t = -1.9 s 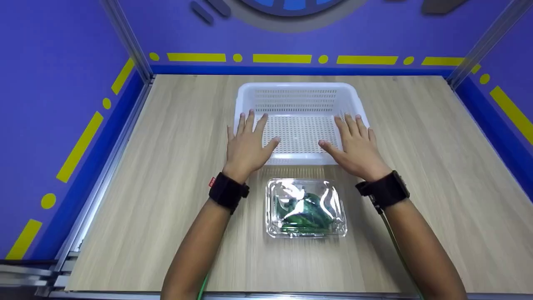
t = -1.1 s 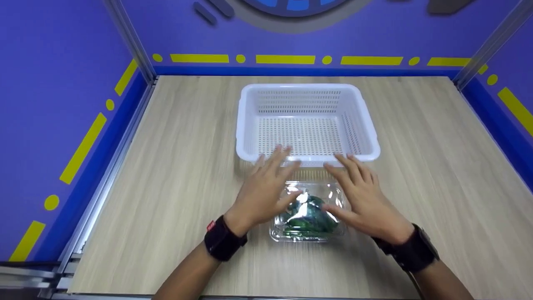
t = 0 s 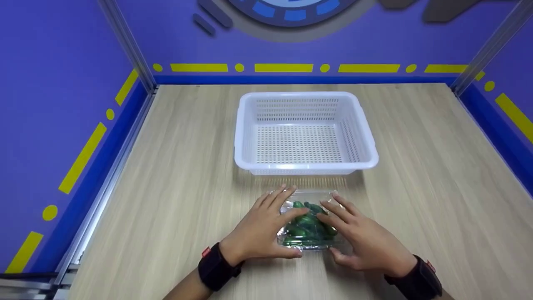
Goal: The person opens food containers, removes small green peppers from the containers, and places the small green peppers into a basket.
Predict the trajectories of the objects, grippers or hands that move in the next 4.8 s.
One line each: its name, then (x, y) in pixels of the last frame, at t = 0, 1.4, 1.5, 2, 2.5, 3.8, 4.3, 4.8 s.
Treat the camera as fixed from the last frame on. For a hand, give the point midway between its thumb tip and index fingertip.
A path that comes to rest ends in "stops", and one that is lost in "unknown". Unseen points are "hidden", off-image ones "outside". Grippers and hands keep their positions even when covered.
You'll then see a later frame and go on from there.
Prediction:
left hand: (307, 234) (307, 233) (306, 233) (306, 234) (307, 234) (296, 238) stops

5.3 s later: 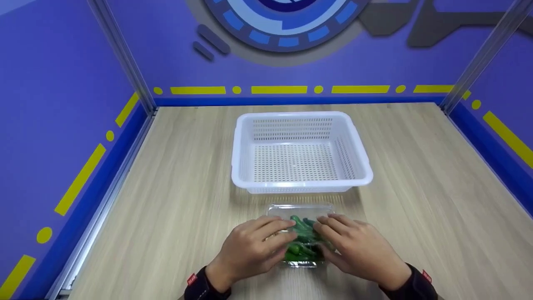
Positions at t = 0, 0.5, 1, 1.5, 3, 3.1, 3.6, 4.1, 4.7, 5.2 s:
clear plastic clamshell container: (302, 234) (302, 234) (301, 234) (302, 232) (312, 242) (313, 241) (317, 240) stops
left hand: (295, 245) (319, 275) (316, 273) (309, 274) (282, 263) (280, 261) (277, 249) (276, 239) stops
right hand: (321, 240) (323, 226) (322, 206) (328, 196) (372, 221) (373, 224) (378, 242) (378, 252) (372, 266) (365, 252)

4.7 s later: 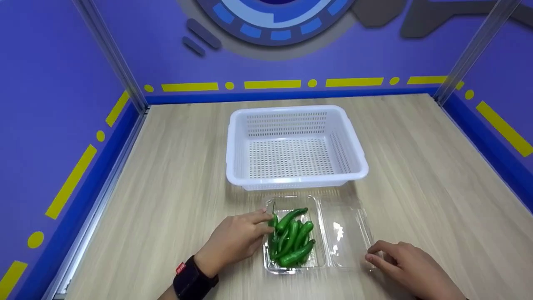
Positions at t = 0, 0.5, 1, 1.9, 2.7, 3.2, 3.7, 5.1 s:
slender curved green pepper: hidden hidden hidden hidden hidden hidden (285, 234) (296, 175)
left hand: (274, 235) (274, 236) (270, 232) (270, 188) (265, 190) stops
right hand: (369, 259) (362, 245) (338, 234) (289, 240) (291, 241) (291, 239) (297, 232) (302, 178)

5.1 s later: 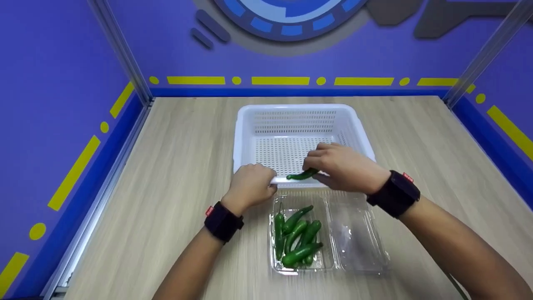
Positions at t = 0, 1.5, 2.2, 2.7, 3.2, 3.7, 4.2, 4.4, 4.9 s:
slender curved green pepper: (306, 174) (311, 130) (310, 133) (311, 133) (312, 134) (313, 136) stops
right hand: (312, 178) (319, 135) (319, 139) (320, 138) (322, 140) stops

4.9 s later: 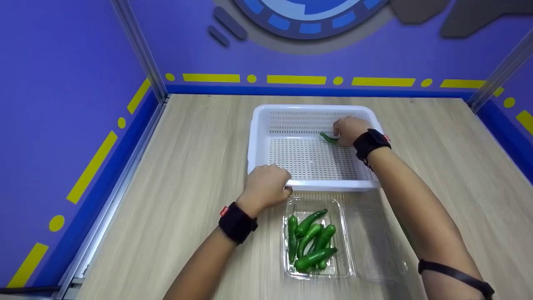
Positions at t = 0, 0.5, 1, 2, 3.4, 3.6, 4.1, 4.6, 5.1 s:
right hand: (342, 143) (336, 137) (326, 140) (305, 171) (312, 237) (313, 238) (313, 235) (316, 231) (316, 229)

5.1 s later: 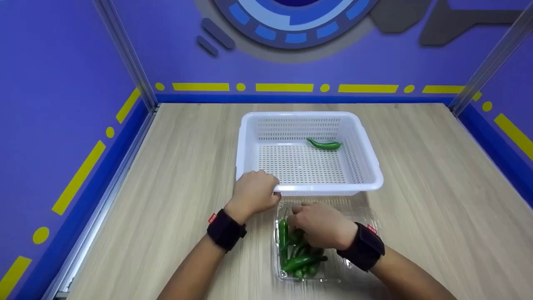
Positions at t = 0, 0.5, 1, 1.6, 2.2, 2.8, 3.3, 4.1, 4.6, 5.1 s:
green pepper with long stem: (298, 232) (298, 232) (300, 229) (303, 226) (303, 221) (305, 216) (310, 200) (315, 169) (317, 153) (318, 146)
right hand: (304, 233) (304, 233) (306, 229) (307, 228) (307, 223) (307, 221) (310, 207) (314, 178) (316, 161) (318, 153)

